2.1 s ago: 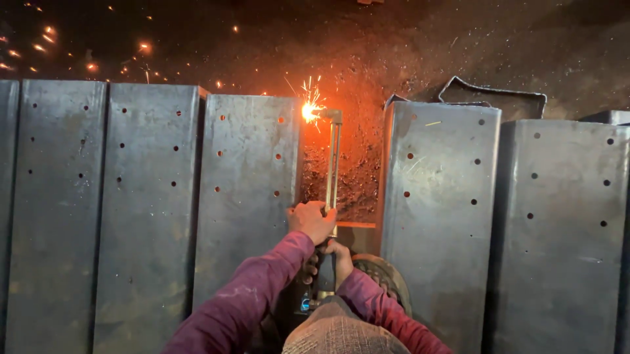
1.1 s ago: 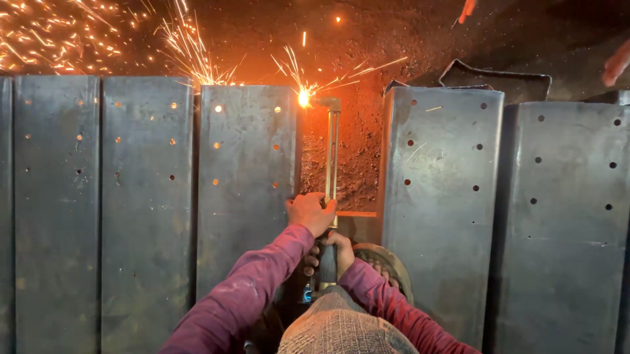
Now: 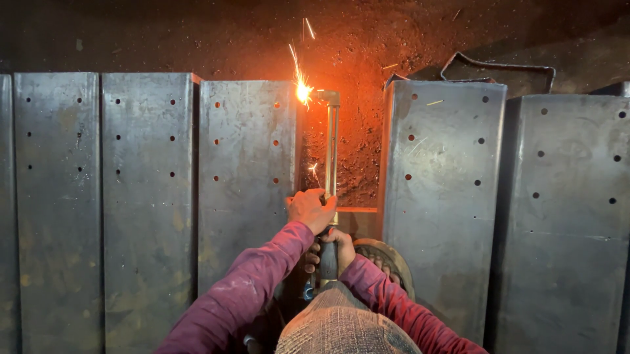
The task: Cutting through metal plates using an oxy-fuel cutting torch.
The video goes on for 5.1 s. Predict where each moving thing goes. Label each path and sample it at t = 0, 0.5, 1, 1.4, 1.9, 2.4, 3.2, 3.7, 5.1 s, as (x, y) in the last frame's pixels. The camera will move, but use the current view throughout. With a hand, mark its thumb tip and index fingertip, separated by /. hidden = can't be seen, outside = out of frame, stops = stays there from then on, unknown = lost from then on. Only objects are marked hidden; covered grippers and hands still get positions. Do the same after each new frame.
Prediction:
brass oxy-fuel cutting torch: (331, 184) (331, 184) (330, 184) (331, 184) (330, 185) (330, 185) (328, 183) (329, 181) (279, 205)
left hand: (335, 198)/(328, 203) (334, 199)/(327, 200) (334, 199)/(326, 201) (334, 200)/(328, 204) (334, 200)/(327, 204) (334, 201)/(327, 203) (332, 199)/(322, 196) (334, 202)/(323, 195) (264, 238)/(271, 222)
right hand: (326, 235)/(318, 240) (326, 235)/(319, 240) (327, 236)/(319, 241) (326, 236)/(316, 240) (326, 237)/(318, 240) (326, 238)/(316, 239) (325, 237)/(318, 241) (323, 248)/(302, 253) (268, 277)/(268, 264)

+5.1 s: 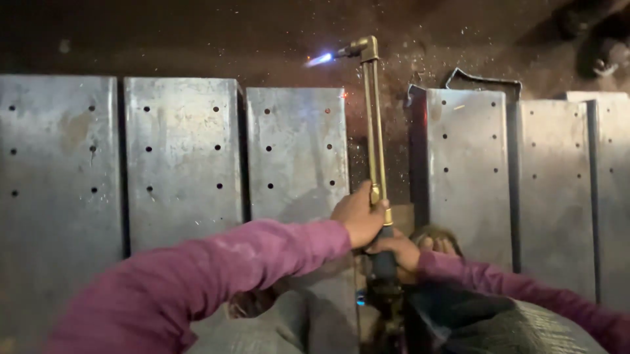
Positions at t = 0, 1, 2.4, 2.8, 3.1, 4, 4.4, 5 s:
brass oxy-fuel cutting torch: (378, 177) (362, 198) (332, 187) (338, 183) (330, 188) (347, 193) (351, 192) (344, 194)
left hand: (385, 202)/(375, 193) (375, 221)/(364, 192) (343, 217)/(331, 184) (348, 212)/(338, 181) (342, 216)/(332, 185) (349, 218)/(337, 184) (352, 217)/(347, 206) (342, 219)/(338, 208)
right hand: (373, 247)/(363, 239) (344, 246)/(340, 242) unknown

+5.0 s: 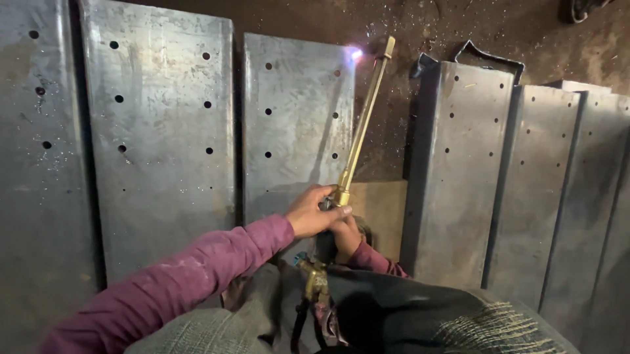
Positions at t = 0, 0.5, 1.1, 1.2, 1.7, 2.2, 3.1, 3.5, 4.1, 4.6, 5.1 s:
right hand: (333, 219)/(330, 201) (331, 218)/(327, 206) (335, 217)/(329, 209) (336, 216)/(329, 209) (325, 216)/(321, 211) (331, 216)/(325, 213) (330, 218)/(324, 213) (330, 217)/(325, 212) (330, 219)/(325, 215) (326, 217)/(320, 213) (325, 214)/(319, 210)

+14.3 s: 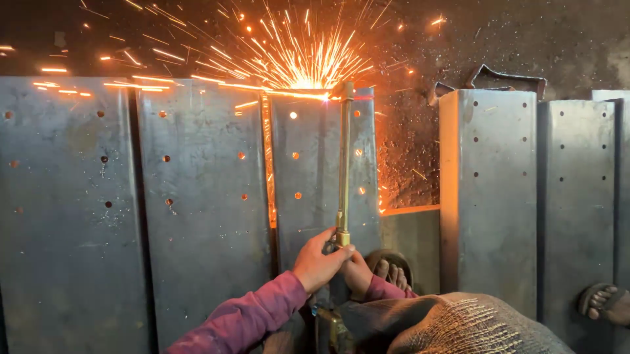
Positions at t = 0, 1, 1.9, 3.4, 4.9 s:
left hand: (351, 247)/(345, 232) (349, 247)/(342, 229) (347, 247)/(339, 229) (345, 245)/(337, 229) (349, 244)/(334, 223)

